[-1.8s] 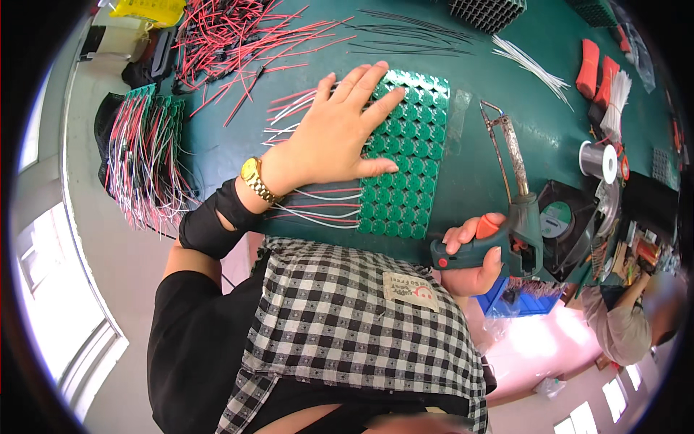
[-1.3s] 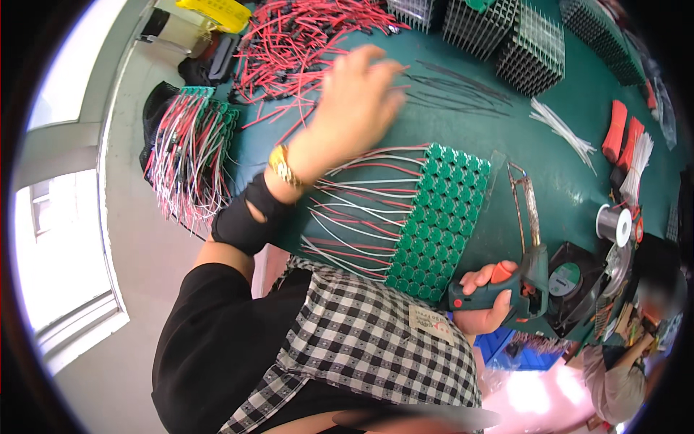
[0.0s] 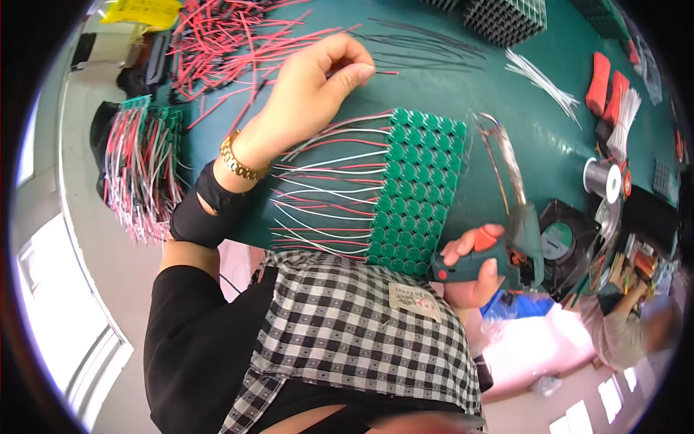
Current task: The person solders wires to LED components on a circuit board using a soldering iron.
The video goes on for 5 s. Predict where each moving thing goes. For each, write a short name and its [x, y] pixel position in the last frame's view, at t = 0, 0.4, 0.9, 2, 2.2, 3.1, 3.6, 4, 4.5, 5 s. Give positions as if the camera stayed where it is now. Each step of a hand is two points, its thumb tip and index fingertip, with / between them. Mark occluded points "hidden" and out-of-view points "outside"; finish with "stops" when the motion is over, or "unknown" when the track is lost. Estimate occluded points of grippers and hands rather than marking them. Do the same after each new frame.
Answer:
green soldering gun: [520, 239] [481, 242] [483, 236] [484, 241] [482, 240] [512, 241] [521, 234] [518, 237] [508, 235] [490, 232]
red and black connector wire: [380, 73] [360, 125] [371, 120] [373, 127] [375, 127] [379, 120] [357, 109] stops
red and black connector wire: [248, 102] [248, 102] [248, 102] [248, 102] [248, 102] [248, 102] [248, 102] [261, 107] [242, 118] [329, 95]
left hand: [364, 65]/[362, 64] [379, 125]/[373, 122] [389, 121]/[382, 120] [390, 122]/[385, 120] [397, 125]/[390, 121] [394, 117]/[388, 113] [245, 115]/[237, 99] [272, 115]/[282, 98] [254, 108]/[250, 105] [318, 84]/[315, 80]
right hand: [492, 263]/[488, 224] [438, 269]/[447, 236] [440, 271]/[441, 243] [443, 274]/[450, 240] [442, 272]/[448, 242] [478, 267]/[484, 227] [492, 257]/[495, 217] [491, 260]/[491, 222] [476, 260]/[482, 220] [454, 264]/[460, 223]

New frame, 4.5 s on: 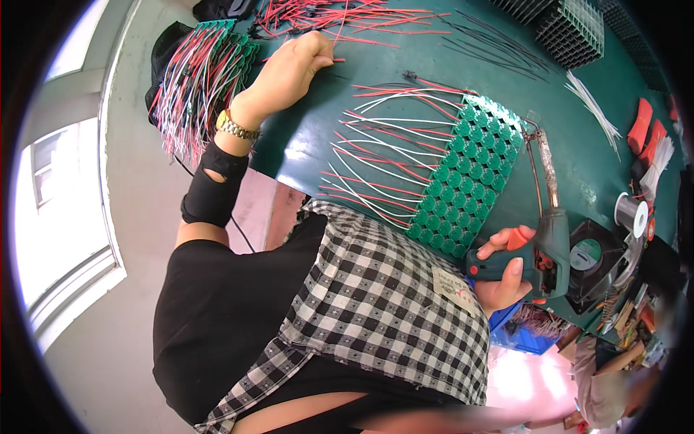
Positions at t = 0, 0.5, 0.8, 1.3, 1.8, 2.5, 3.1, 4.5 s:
green soldering gun: [551, 243] [535, 236] [535, 239] [519, 248] [521, 247] [535, 251] [527, 249] [541, 247]
red and black connector wire: [331, 60] [431, 56] [471, 99] [460, 114] [457, 116] [457, 116] [457, 116] hidden
left hand: [329, 63]/[326, 59] [406, 54]/[404, 49] [467, 107]/[467, 97] [461, 117]/[460, 111] [460, 115]/[459, 109] [459, 117]/[456, 112] [462, 121]/[461, 115] [459, 118]/[457, 110]
right hand: [519, 260]/[528, 224] [499, 259]/[508, 223] [496, 260]/[506, 225] [474, 269]/[484, 246] [477, 269]/[484, 247] [501, 274]/[513, 237] [490, 269]/[496, 241] [508, 265]/[520, 233]

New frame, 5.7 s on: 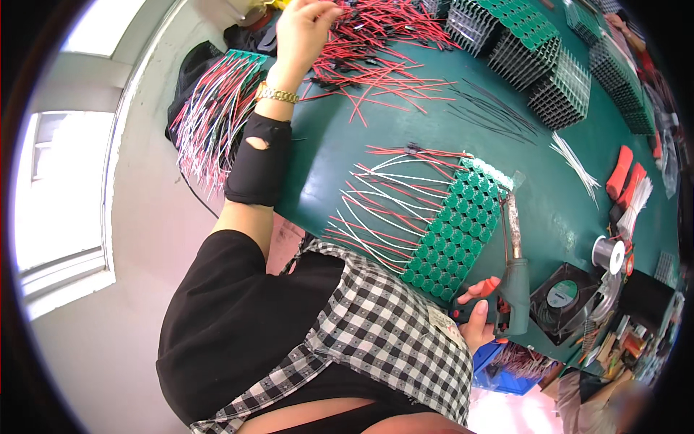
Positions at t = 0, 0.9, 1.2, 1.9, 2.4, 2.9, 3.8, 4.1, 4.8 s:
green soldering gun: [514, 286] [508, 294] [506, 292] [498, 296] [495, 295] [495, 295] [504, 300] [503, 300] [497, 301]
small bunch of red and black wires: [338, 11] [448, 166] [451, 176] [451, 181] [450, 180] [451, 180] [463, 133] [460, 131] [452, 176]
left hand: [336, 12]/[331, 11] [457, 173]/[454, 168] [456, 180]/[457, 175] [456, 183]/[455, 179] [455, 181]/[456, 179] [456, 181]/[456, 176] [453, 132]/[454, 134] [454, 126]/[456, 133] [459, 187]/[461, 178]
right hand: [479, 304]/[494, 278] [470, 306]/[484, 280] [468, 304]/[481, 280] [462, 311]/[466, 297] [459, 312]/[463, 296] [459, 309]/[462, 296] [465, 312]/[482, 287] [465, 311]/[478, 289] [460, 310]/[470, 293]

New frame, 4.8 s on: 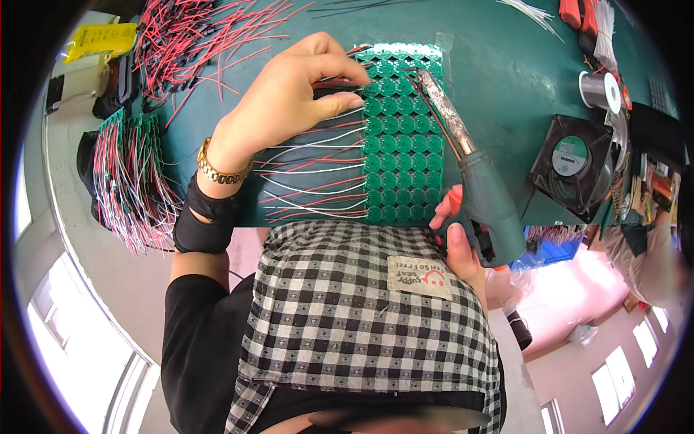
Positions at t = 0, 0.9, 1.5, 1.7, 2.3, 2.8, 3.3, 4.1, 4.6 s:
green soldering gun: [486, 195] [482, 190] [475, 186] [475, 187] [505, 218] [493, 200] [470, 202] [469, 198] [475, 213]
small bunch of red and black wires: [342, 85] [352, 76] [360, 82] [359, 82] [361, 79] [355, 71] [364, 86] stops
left hand: [358, 91]/[354, 80] [365, 83]/[358, 76] [361, 86]/[360, 78] [360, 86]/[360, 76] [364, 85]/[361, 74] [364, 67]/[359, 63] [369, 84]/[365, 79] unknown
right hand: [446, 226]/[447, 201] [442, 223]/[443, 200] [437, 219]/[439, 202] [436, 219]/[437, 202] [478, 257]/[472, 206] [479, 242]/[458, 190] [433, 242]/[439, 189] [431, 235]/[433, 202] [440, 254]/[450, 197]

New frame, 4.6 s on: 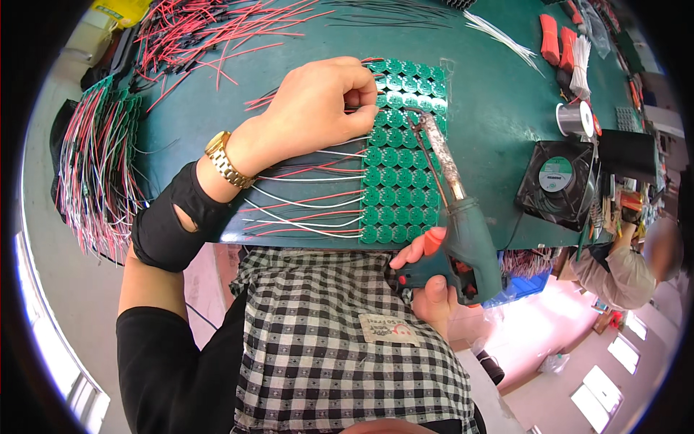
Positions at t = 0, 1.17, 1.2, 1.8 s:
green soldering gun: [471, 239] [479, 248] [488, 256] [486, 236]
small bunch of red and black wires: [360, 107] hidden hidden [331, 116]
left hand: [366, 108]/[360, 102] [371, 111]/[365, 107] [377, 111]/[372, 107] outside
right hand: [439, 285]/[440, 226] [450, 294]/[447, 236] [455, 296]/[453, 238] [459, 269]/[455, 223]

